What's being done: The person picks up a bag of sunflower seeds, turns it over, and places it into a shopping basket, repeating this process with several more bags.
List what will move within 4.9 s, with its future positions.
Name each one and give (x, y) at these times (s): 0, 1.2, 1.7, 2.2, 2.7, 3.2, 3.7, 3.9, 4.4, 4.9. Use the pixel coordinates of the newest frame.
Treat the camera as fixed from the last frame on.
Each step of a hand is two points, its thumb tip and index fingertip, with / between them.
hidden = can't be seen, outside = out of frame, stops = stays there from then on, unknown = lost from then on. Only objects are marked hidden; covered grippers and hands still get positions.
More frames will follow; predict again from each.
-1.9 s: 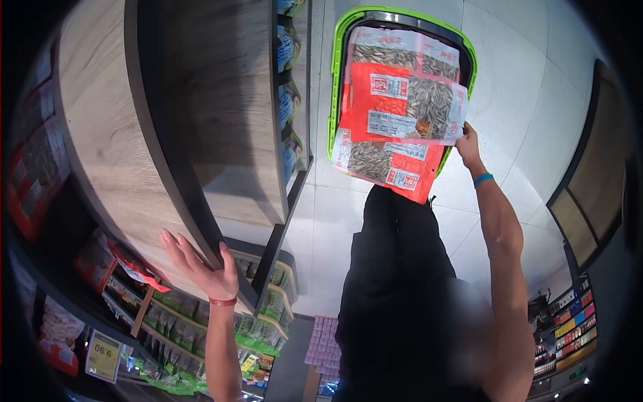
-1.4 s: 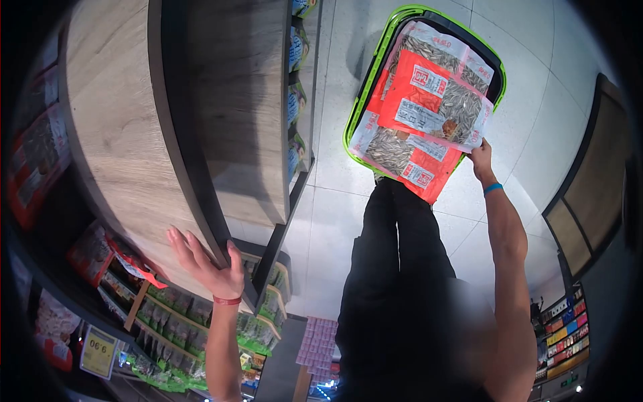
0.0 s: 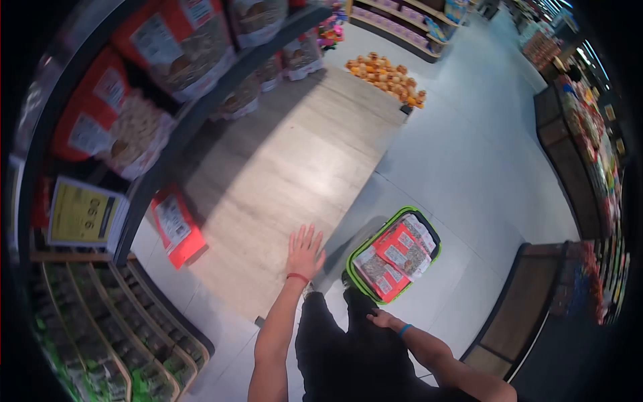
red sunflower seed bag: (177, 225) (177, 227) (177, 228) (288, 319) (316, 306) (326, 317) (378, 344) (374, 350) (360, 360) (350, 355)
left hand: (322, 252)/(321, 232) (179, 255)/(173, 244) (153, 249)/(150, 244) (242, 324)/(242, 321) (306, 345)/(306, 324) (328, 353)/(321, 334) (381, 357)/(366, 339) (375, 363)/(358, 348) (350, 370)/(345, 357) (341, 368)/(343, 359)
right hand: (366, 316)/(373, 308) (358, 313)/(358, 315) (355, 307)/(351, 305) (310, 350)/(306, 317) (341, 345)/(338, 326) (355, 343)/(349, 324) (405, 358)/(397, 339) (404, 362)/(396, 341) (389, 373)/(381, 354) (373, 368)/(368, 354)

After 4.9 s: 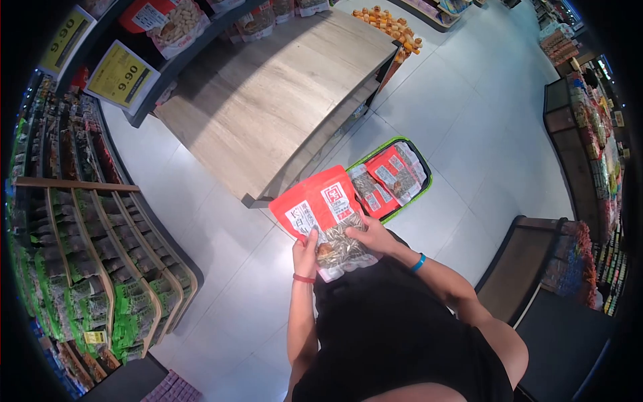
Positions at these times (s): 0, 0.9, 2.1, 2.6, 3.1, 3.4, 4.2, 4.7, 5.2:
red sunflower seed bag: (327, 222) (398, 216) (376, 190) (375, 192) (376, 188) (377, 184) (379, 196) stops
left hand: (315, 231)/(319, 228) (381, 219)/(378, 208) (389, 175)/(383, 162) (387, 177)/(383, 163) (387, 174)/(382, 163) (380, 178)/(371, 167) (346, 200)/(344, 206) (349, 202)/(349, 206) (349, 202)/(349, 205)
right hand: (347, 232)/(344, 221) (431, 195)/(427, 183) (400, 202)/(398, 206) (400, 198)/(400, 205) (403, 197)/(406, 205) (413, 187)/(415, 192) (419, 158)/(422, 158) (418, 154)/(421, 153) (417, 153)/(419, 153)

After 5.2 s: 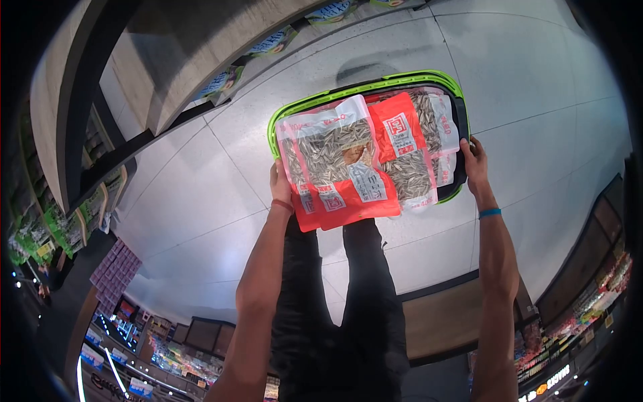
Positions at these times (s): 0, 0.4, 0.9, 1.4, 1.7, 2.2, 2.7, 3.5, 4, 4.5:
red sunflower seed bag: (344, 163) (344, 163) (344, 163) (344, 163) (347, 157) (348, 226) (291, 313) (157, 319) (93, 251) (86, 248)
left hand: (277, 161)/(284, 159) (285, 172)/(296, 168) (287, 172)/(296, 168) (284, 196)/(282, 189) (279, 246)/(277, 238) (269, 274)/(268, 266) (204, 278)/(235, 282) (121, 333)/(116, 314) (81, 330)/(78, 300) (93, 344)/(83, 315)
right hand: (463, 140)/(466, 138) (465, 129)/(469, 125) (465, 125)/(471, 123) (390, 181)/(408, 169) (347, 154)/(382, 139) (350, 265)/(361, 249) (235, 350)/(247, 331) (94, 374)/(80, 371) (108, 373)/(99, 353) (83, 361)/(72, 343)

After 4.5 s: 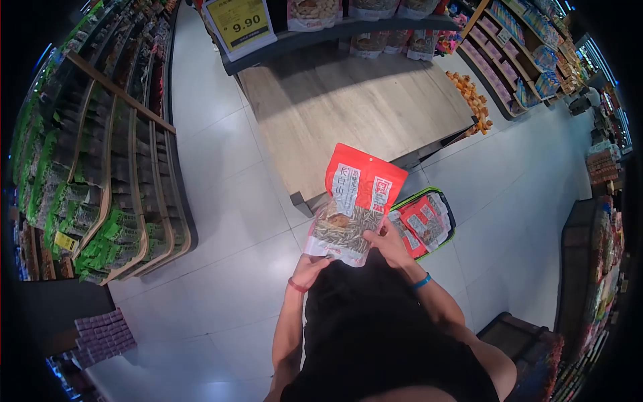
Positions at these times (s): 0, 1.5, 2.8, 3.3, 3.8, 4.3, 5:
red sunflower seed bag: (356, 205) (305, 134) (280, 125) (285, 118) (294, 121) (291, 120) (286, 123)
left hand: (329, 260)/(328, 239) (313, 148)/(303, 141) (303, 124)/(290, 123) (303, 115)/(293, 114) (299, 116)/(297, 115) (297, 118)/(294, 118) (300, 125)/(289, 125)
right hand: (365, 234)/(368, 218) (330, 130)/(327, 120) (326, 111)/(332, 119) (329, 110)/(334, 122) (323, 118)/(335, 129) (321, 124)/(332, 135) (334, 111)/(339, 123)

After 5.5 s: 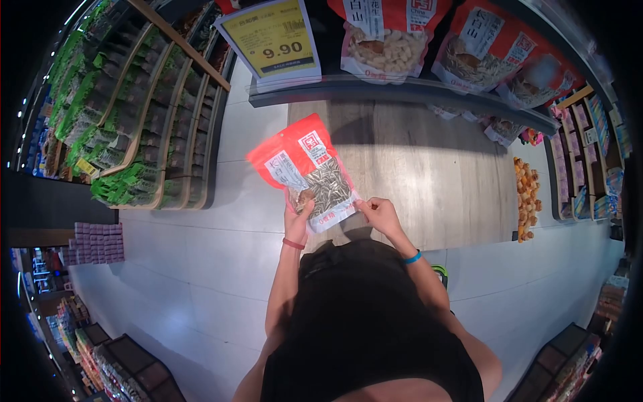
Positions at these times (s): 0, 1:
red sunflower seed bag: (305, 173) (325, 127)
left hand: (313, 201)/(300, 184) (313, 146)/(309, 135)
right hand: (356, 206)/(362, 213) (340, 143)/(346, 131)

